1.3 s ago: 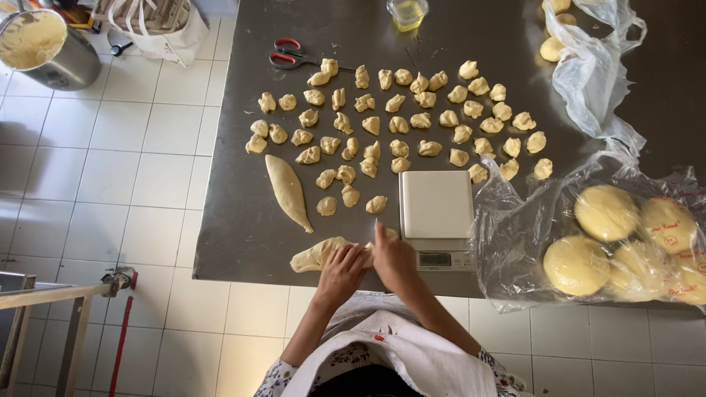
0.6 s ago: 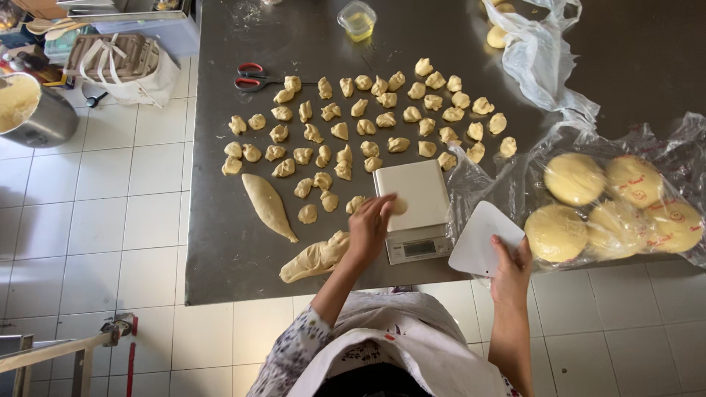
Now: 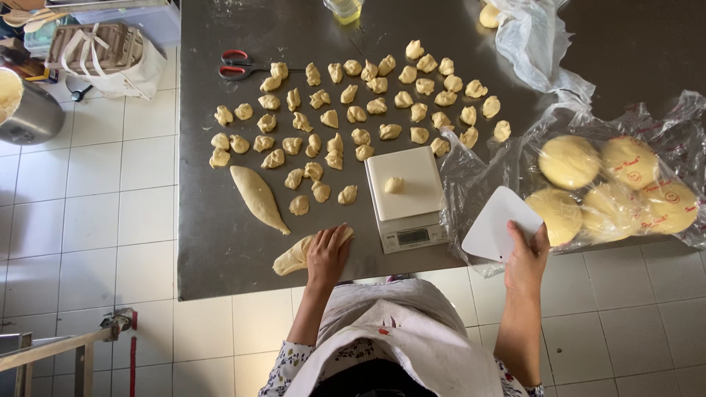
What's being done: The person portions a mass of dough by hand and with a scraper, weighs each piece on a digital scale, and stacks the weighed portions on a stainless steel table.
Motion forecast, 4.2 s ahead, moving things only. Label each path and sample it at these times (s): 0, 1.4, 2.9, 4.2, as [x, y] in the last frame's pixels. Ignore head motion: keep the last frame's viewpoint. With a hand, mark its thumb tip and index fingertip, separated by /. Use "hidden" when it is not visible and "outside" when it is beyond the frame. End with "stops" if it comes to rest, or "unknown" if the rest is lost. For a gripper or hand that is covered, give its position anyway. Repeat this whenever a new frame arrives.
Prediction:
white plastic dough scraper: [499, 224] [389, 188] [485, 222] [521, 236]
small rounded dough piece: [394, 185] [394, 185] [394, 185] [332, 106]
left hand: [349, 240]/[343, 225] [386, 198]/[384, 189] [371, 240]/[369, 235] [302, 93]/[332, 96]
right hand: [510, 224]/[520, 212] [396, 194]/[399, 185] [490, 218]/[503, 212] [532, 234]/[538, 230]

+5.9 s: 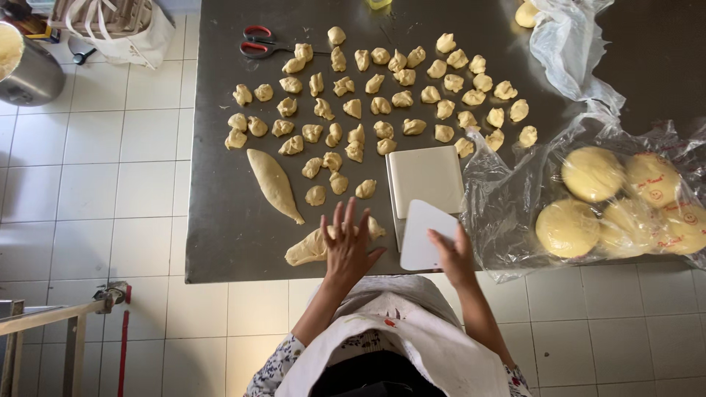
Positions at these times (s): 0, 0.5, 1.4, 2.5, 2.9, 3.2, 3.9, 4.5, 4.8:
white plastic dough scraper: [426, 235] [485, 236] [543, 212] [308, 245] [350, 242] [486, 234] [514, 224] [511, 230] [515, 238]
lumpy dough log: [312, 246] [312, 246] [360, 225] stops
small lumpy dough piece: [375, 228] [375, 228] [375, 228] [375, 228] [375, 228] [375, 228] [375, 228] [375, 228] [432, 192]
left hand: [383, 249]/[365, 215] [435, 205]/[419, 173] [370, 222]/[360, 215] [311, 259]/[306, 252] [332, 255]/[318, 242] [429, 200]/[427, 191] [319, 250]/[316, 236] [321, 247]/[315, 237] [431, 218]/[438, 195]
right hand: [431, 231]/[434, 221] [494, 234]/[500, 225] [557, 211]/[570, 201] [318, 255]/[316, 242] [353, 238]/[356, 226] [491, 233]/[498, 231] [523, 222]/[533, 218] [518, 226]/[528, 223] [524, 236]/[532, 233]

